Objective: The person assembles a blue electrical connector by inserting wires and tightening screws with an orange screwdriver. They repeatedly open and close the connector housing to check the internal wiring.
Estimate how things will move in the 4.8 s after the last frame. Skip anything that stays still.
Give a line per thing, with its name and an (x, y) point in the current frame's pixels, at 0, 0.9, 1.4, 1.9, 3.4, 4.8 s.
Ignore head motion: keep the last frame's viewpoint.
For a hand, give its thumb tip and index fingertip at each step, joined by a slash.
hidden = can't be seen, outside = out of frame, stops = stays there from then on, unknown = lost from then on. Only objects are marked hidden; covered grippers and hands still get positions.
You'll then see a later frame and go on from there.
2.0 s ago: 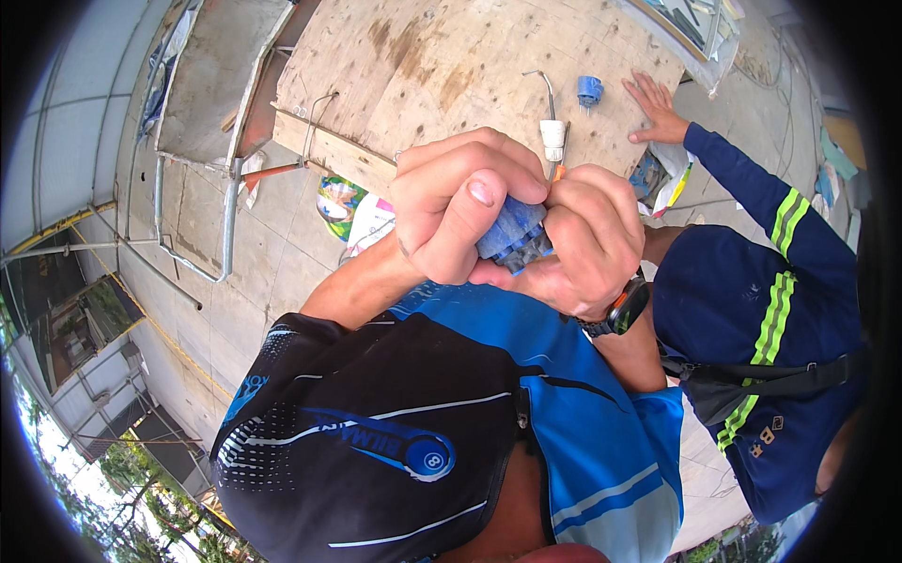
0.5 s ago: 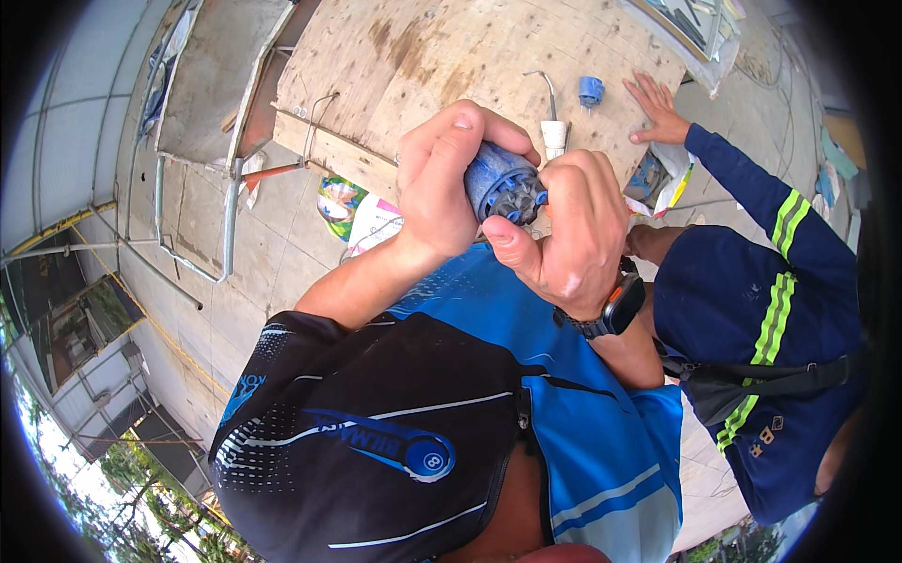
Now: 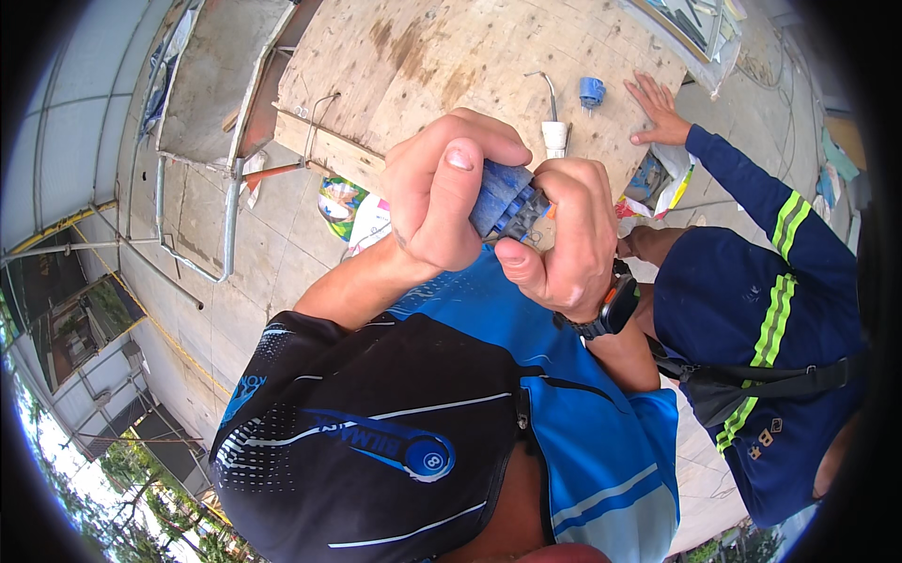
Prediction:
blue electrical connector with grey terminal insert: (505, 205) (539, 187) (548, 186) (561, 189) (521, 220) (480, 212)
left hand: (458, 138)/(508, 152) (507, 121)/(545, 158) (517, 134)/(550, 161) (527, 132)/(558, 164) (504, 149)/(545, 186) (460, 190)/(489, 158)
right hand: (489, 259)/(537, 177) (553, 207)/(571, 138) (582, 196)/(579, 135) (583, 208)/(589, 144) (501, 307)/(596, 176) (507, 260)/(533, 212)

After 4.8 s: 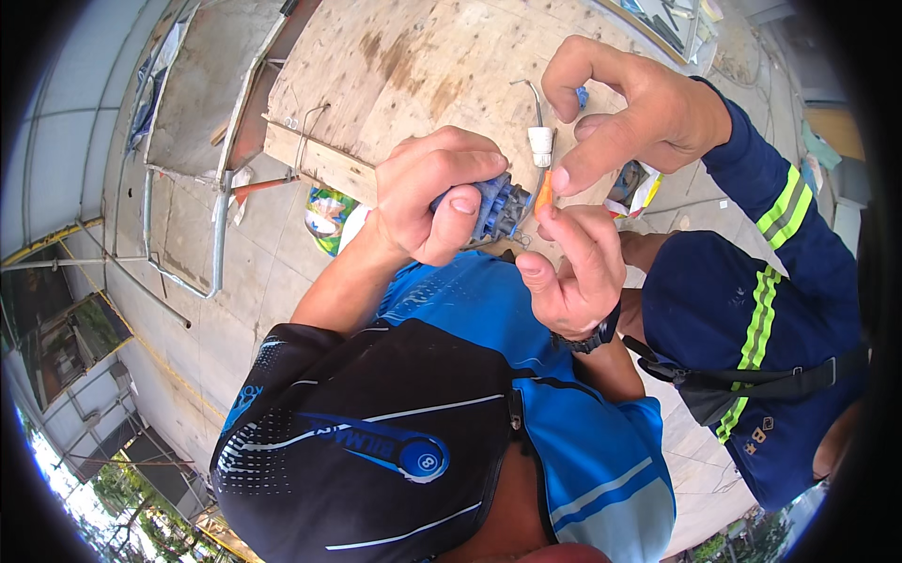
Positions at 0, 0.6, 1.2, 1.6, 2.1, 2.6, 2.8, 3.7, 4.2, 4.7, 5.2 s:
blue electrical connector with grey terminal insert: (489, 210) (433, 283) (418, 302) (421, 298) (447, 275) (667, 477) (780, 506) (815, 249) (814, 395) (695, 481) (508, 185)
left hand: (471, 188)/(494, 158) (436, 293)/(436, 254) (414, 356)/(396, 265) (416, 336)/(399, 259) (438, 310)/(431, 235) (565, 342)/outside unknown
right hand: (513, 257)/(537, 209) (444, 331)/(487, 270) (457, 332)/(471, 263) (452, 307)/(457, 246) (490, 289)/(491, 219) unknown

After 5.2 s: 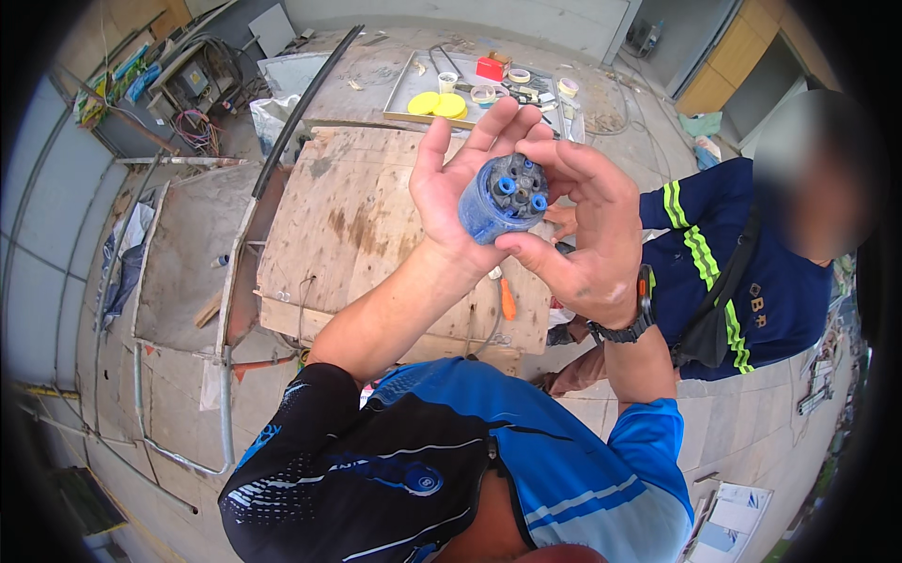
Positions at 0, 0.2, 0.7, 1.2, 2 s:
blue electrical connector with grey terminal insert: (503, 197) (497, 204) (490, 222) (497, 214) (479, 239)
left hand: (431, 120)/(509, 105) (434, 121)/(502, 106) (440, 126)/(499, 114) (460, 156)/(523, 170) (468, 200)/(498, 211)
right hand: (507, 249)/(570, 144) (490, 259)/(530, 166) (481, 264)/(507, 207) (488, 257)/(522, 183) (517, 251)/(545, 209)

